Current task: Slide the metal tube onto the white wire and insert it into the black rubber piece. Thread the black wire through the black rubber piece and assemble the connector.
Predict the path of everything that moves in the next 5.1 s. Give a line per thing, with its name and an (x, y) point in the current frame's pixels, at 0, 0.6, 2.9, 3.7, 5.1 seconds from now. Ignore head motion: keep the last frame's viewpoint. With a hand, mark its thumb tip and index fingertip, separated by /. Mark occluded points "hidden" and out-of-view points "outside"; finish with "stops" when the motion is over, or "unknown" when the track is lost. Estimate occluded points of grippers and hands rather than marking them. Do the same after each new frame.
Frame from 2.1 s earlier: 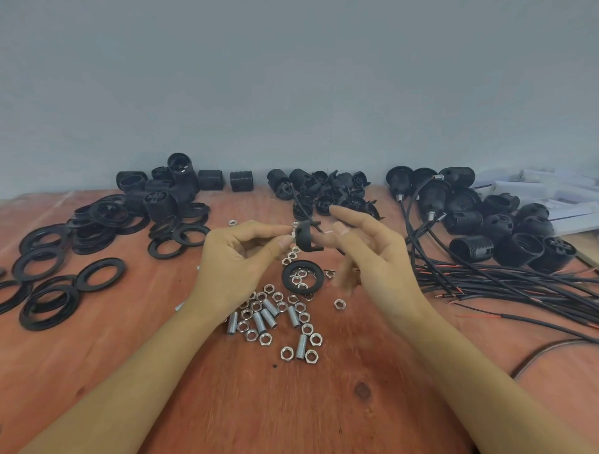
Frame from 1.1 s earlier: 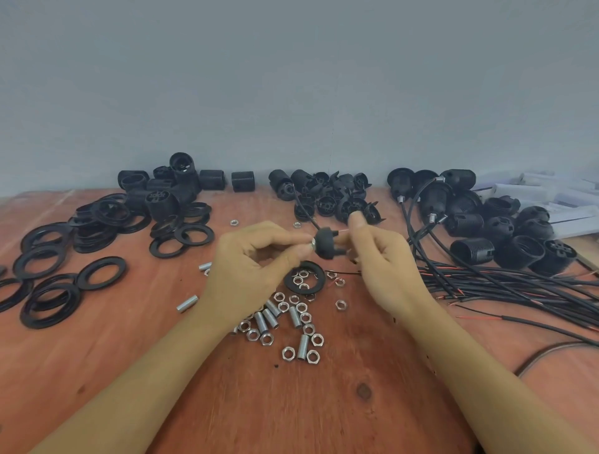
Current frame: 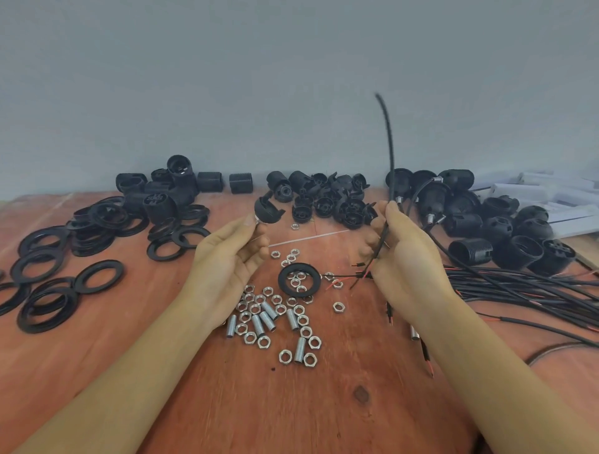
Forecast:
black socket cap with metal tube: (268, 210) (235, 203) (299, 243) (310, 258) (293, 265)
black two-core cable: (391, 185) (311, 196) (278, 254) (320, 253) (195, 302)
left hand: (257, 221)/(266, 218) (227, 209)/(237, 209) (290, 269)/(286, 263) (297, 266)/(301, 246) (309, 264)/(302, 271)
right hand: (381, 206)/(371, 205) (358, 208)/(348, 232) (392, 199)/(382, 207) (336, 236)/(331, 233) (319, 243)/(311, 230)

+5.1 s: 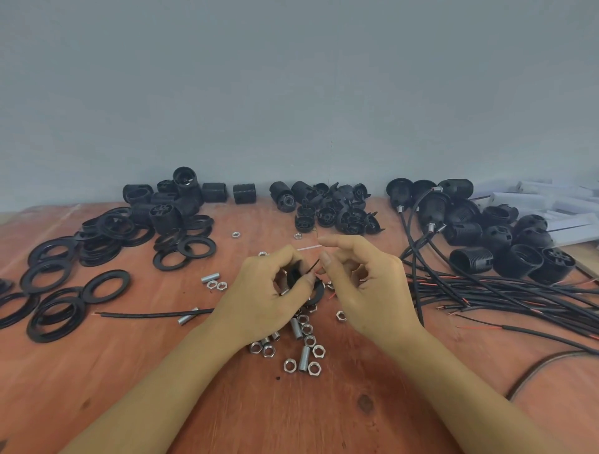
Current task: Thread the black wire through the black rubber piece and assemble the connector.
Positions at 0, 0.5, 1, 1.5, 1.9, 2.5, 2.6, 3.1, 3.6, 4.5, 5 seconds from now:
black socket cap with metal tube: (297, 274) (297, 270) (305, 273) (291, 273) (292, 270) (281, 273) (281, 270) (275, 272) (261, 265) (202, 247) (201, 247)
black two-core cable: (204, 312) (198, 317) (202, 314) (207, 302) (214, 299) (214, 301) (212, 298) (209, 289) (190, 280) (167, 297) (167, 296)
black pronged socket cap: (352, 223) (352, 223) (352, 223) (352, 223) (352, 223) (354, 224) (354, 225) (349, 224) (332, 255) hidden hidden
left hand: (312, 274)/(306, 281) (319, 270)/(305, 277) (334, 293)/(321, 248) (312, 273)/(304, 274) (312, 266)/(309, 276) (308, 264)/(305, 276) (306, 260)/(304, 269) (302, 253)/(298, 258) (283, 245)/(278, 252) (211, 219)/(217, 229) (209, 219)/(215, 230)
right hand: (322, 253)/(314, 240) (328, 246)/(327, 242) (321, 255)/(315, 251) (338, 242)/(339, 246) (322, 251)/(322, 246) (349, 232)/(355, 215) (350, 237)/(358, 226) (344, 218)/(351, 226) (317, 255)/(317, 226) (189, 217)/(188, 201) unknown

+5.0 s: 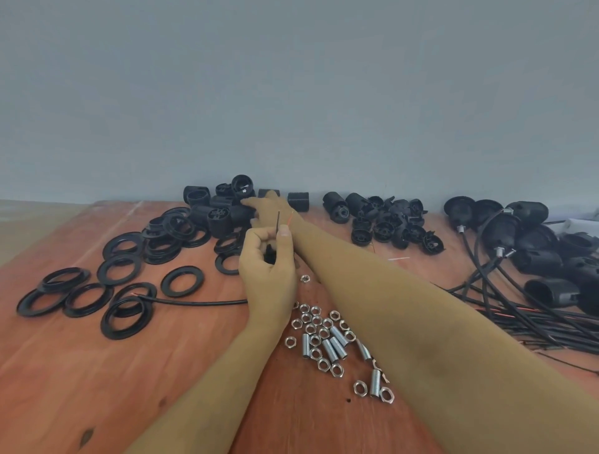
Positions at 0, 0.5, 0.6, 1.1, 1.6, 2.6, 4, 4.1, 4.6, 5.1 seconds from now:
black socket cap with metal tube: (270, 255) (271, 255) (274, 254) (327, 279) (353, 295) (354, 298) (352, 298) (352, 297) (349, 294) (352, 300)
black two-core cable: (236, 301) (234, 303) (236, 303) (266, 287) (290, 288) (289, 296) (293, 299) stops
black threaded socket body: (253, 212) (258, 212) (277, 201) (409, 268) (428, 273) (419, 276) (427, 285) stops
left hand: (279, 227)/(283, 239) (282, 227)/(286, 237) (289, 228)/(291, 239) (351, 253)/(344, 261) (381, 269)/(377, 272) (388, 273)/(386, 278) (386, 278)/(381, 280) (386, 278)/(383, 280) (386, 276)/(388, 273) (386, 278)/(383, 270)

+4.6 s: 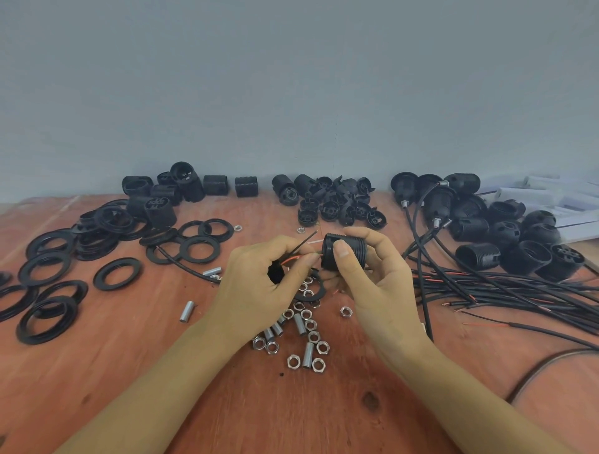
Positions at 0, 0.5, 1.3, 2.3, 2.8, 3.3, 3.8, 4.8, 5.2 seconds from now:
black socket cap with metal tube: (276, 271) (280, 277) (280, 274) (289, 274) (287, 271) (286, 271) (284, 271) (286, 272) (284, 265)
black two-core cable: (215, 282) (220, 283) (221, 281) (222, 292) (219, 293) (217, 295) (215, 294) (215, 286) (215, 280)
left hand: (312, 250)/(314, 248) (311, 252)/(311, 246) (310, 250)/(312, 256) (327, 255)/(331, 247) (324, 256)/(328, 254) (322, 255)/(327, 253) (320, 258)/(324, 259) (316, 259)/(317, 267) (316, 254)/(320, 259)
right hand: (339, 248)/(338, 232) (332, 253)/(333, 235) (329, 254)/(331, 231) (353, 253)/(357, 247) (357, 258)/(358, 250) (351, 253)/(351, 245) (336, 252)/(330, 241) (332, 260)/(331, 250) (337, 256)/(332, 242)

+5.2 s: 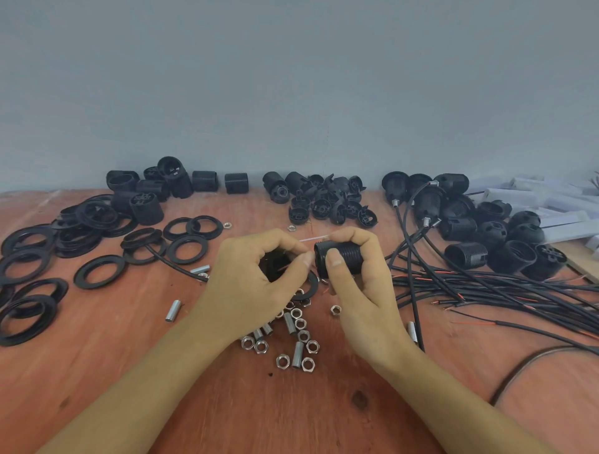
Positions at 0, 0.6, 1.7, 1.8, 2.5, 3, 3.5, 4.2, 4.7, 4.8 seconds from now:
black socket cap with metal tube: (274, 263) (273, 262) (295, 248) (302, 254) (313, 268) (311, 263) (311, 271) (308, 265) (269, 251) (267, 247)
black two-core cable: (202, 279) (205, 274) (199, 272) (203, 278) (200, 301) (188, 303) (189, 305) (195, 306) (188, 289) (183, 289)
black threaded socket body: (338, 259) (338, 260) (351, 234) (345, 238) (340, 251) (339, 259) (334, 267) (330, 264) (298, 241) (294, 237)
left hand: (306, 253)/(310, 257) (304, 248)/(307, 256) (324, 271)/(311, 218) (328, 272)/(313, 213) (341, 283)/(329, 230) (325, 263)/(345, 257) (320, 261)/(337, 286) (331, 268)/(338, 259) (281, 251)/(281, 222) (281, 250)/(279, 221)
right hand: (327, 255)/(323, 240) (324, 254)/(320, 241) (366, 224)/(352, 202) (357, 230)/(345, 209) (330, 248)/(325, 225) (337, 225)/(331, 254) (337, 232)/(335, 274) (344, 221)/(327, 243) (273, 280)/(275, 262) (268, 288)/(269, 264)

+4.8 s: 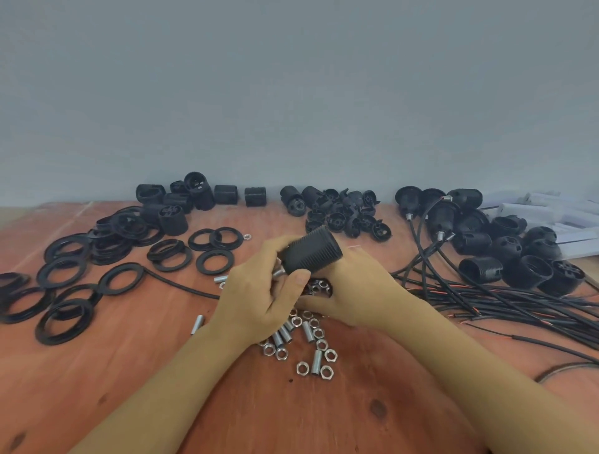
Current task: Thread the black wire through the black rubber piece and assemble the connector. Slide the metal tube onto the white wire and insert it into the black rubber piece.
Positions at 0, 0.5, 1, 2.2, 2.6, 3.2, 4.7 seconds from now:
black socket cap with metal tube: (290, 259) (300, 256) (312, 269) (304, 258) (309, 254) (494, 162) (488, 222)
black two-core cable: (214, 297) (219, 294) (223, 296) (216, 288) (212, 283) (426, 254) (426, 258)
black threaded socket body: (315, 250) (323, 249) (337, 261) (327, 251) (330, 245) (512, 149) (505, 220)
black plastic ring: (315, 286) (373, 251) (357, 260) (347, 252) (343, 242) (513, 144) (513, 219)
left hand: (304, 262)/(301, 234) (313, 264)/(308, 232) (324, 280)/(321, 243) (314, 268)/(308, 229) (305, 257)/(311, 228) (292, 247)/(297, 234) (287, 271)/(280, 266)
right hand: (288, 298)/(288, 275) (369, 242)/(363, 231) (361, 247)/(344, 229) (388, 218)/(353, 272) (314, 260)/(316, 244) (530, 134)/(480, 155) (272, 315)/(280, 316)

